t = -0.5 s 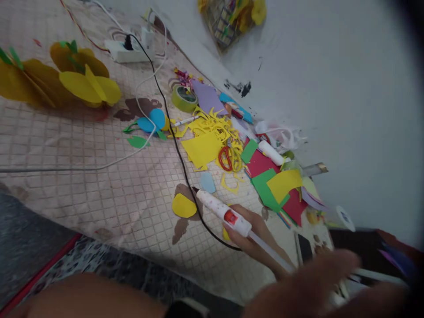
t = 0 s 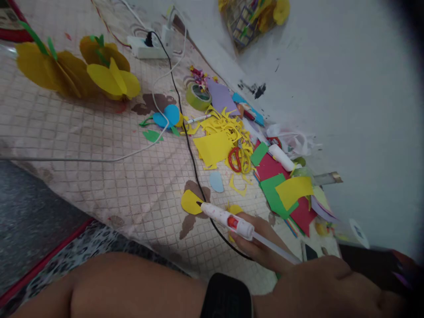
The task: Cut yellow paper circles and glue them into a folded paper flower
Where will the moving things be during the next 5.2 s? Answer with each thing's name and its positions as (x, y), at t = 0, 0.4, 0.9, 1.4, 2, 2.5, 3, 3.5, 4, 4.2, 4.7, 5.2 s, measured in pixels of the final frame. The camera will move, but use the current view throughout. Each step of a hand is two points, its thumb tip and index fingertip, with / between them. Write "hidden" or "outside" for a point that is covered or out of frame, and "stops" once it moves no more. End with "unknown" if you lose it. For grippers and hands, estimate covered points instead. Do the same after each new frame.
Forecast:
white hot glue gun: (229, 221) (228, 217) (226, 219) (226, 218) (223, 215) (228, 219) (227, 219) (238, 220) (219, 224) (219, 217) (215, 221) (213, 223)
right hand: (232, 234)/(240, 238) (229, 232)/(235, 232) (228, 234)/(237, 234) (228, 233)/(239, 230) (227, 234)/(235, 229) (230, 235)/(240, 232) (232, 238)/(241, 234) (241, 235)/(250, 234) (223, 229)/(234, 235) (224, 228)/(233, 233) (222, 233)/(230, 232) (221, 236)/(228, 233)

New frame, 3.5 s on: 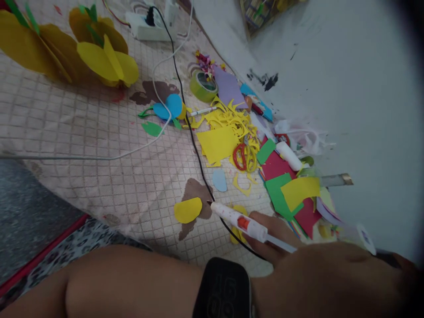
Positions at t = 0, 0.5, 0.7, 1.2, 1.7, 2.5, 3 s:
white hot glue gun: (241, 223) (221, 225) (222, 219) (217, 222) (215, 224) (221, 218) (215, 227)
right hand: (244, 239)/(254, 239) (225, 230)/(236, 238) (226, 230)/(236, 236) (224, 235)/(233, 235) (223, 239)/(231, 235) (226, 233)/(234, 233) (222, 234)/(231, 239)

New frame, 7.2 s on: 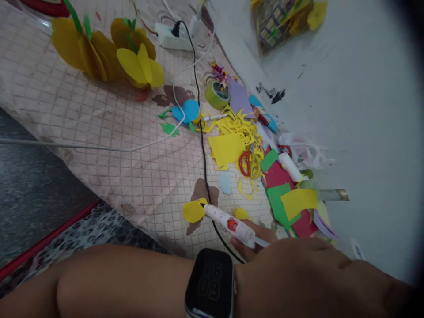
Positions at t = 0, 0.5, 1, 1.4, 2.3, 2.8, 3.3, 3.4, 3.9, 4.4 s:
white hot glue gun: hidden hidden (229, 233) (227, 237) (232, 240) (236, 239) (249, 217) (248, 223) (236, 229) (237, 229)
left hand: (386, 306)/(377, 310) (384, 302)/(366, 297) (219, 244)/(226, 211) (191, 219)/(190, 206) (191, 219)/(189, 206) (189, 219)/(189, 206) (189, 219)/(190, 207) (190, 223)/(190, 207) (202, 197)/(200, 201) (203, 194)/(200, 197)

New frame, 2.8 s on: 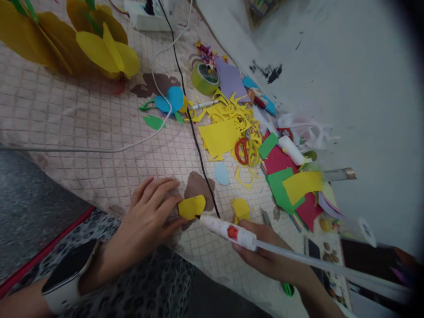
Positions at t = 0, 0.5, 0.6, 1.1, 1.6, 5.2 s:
white hot glue gun: (231, 232) (242, 208) (241, 215) (225, 221) (226, 222) (269, 201)
folded yellow paper circle: (241, 208) (241, 208) (241, 208) (241, 208) (241, 208) (204, 242)
left hand: (184, 215)/(182, 202) (183, 215)/(183, 203) (184, 219)/(183, 203) (195, 192)/(194, 195) (197, 188)/(194, 191) unknown
right hand: (236, 245)/(242, 247) (237, 223)/(243, 228) (239, 228)/(247, 233) (233, 235)/(237, 237) (232, 235)/(236, 236) (221, 235)/(214, 238)

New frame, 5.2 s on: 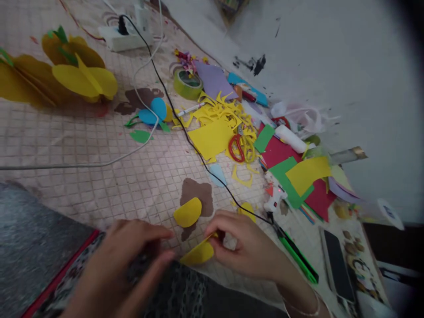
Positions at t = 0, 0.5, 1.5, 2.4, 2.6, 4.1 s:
folded yellow paper circle: (199, 253) (193, 230) (189, 215) (189, 214) (189, 214) (184, 214)
right hand: (217, 242)/(209, 247) (204, 218)/(205, 219) (201, 205)/(205, 204) (201, 203)/(205, 205) (201, 204)/(205, 205) (181, 250)/(184, 205)

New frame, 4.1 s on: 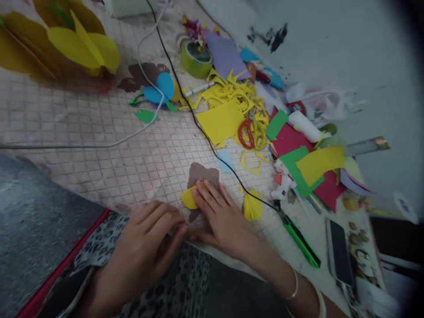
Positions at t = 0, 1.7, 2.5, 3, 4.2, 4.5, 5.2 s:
folded yellow paper circle: (192, 197) (206, 237) (225, 259) (262, 262) (244, 244) (227, 219) (213, 194)
folded yellow paper circle: (191, 198) (204, 236) (221, 256) (259, 260) (243, 243) (226, 219) (213, 194)
left hand: (180, 225)/(184, 225) (141, 220)/(150, 200) (254, 266)/(259, 278) (236, 236)/(239, 235) (245, 254)/(249, 263) (238, 233)/(224, 238) (203, 179)/(201, 177)
right hand: (189, 231)/(192, 189) (215, 243)/(213, 233) (251, 263)/(255, 274) (291, 270)/(293, 274) (253, 253)/(257, 261) (240, 229)/(234, 238) (330, 199)/(322, 217)

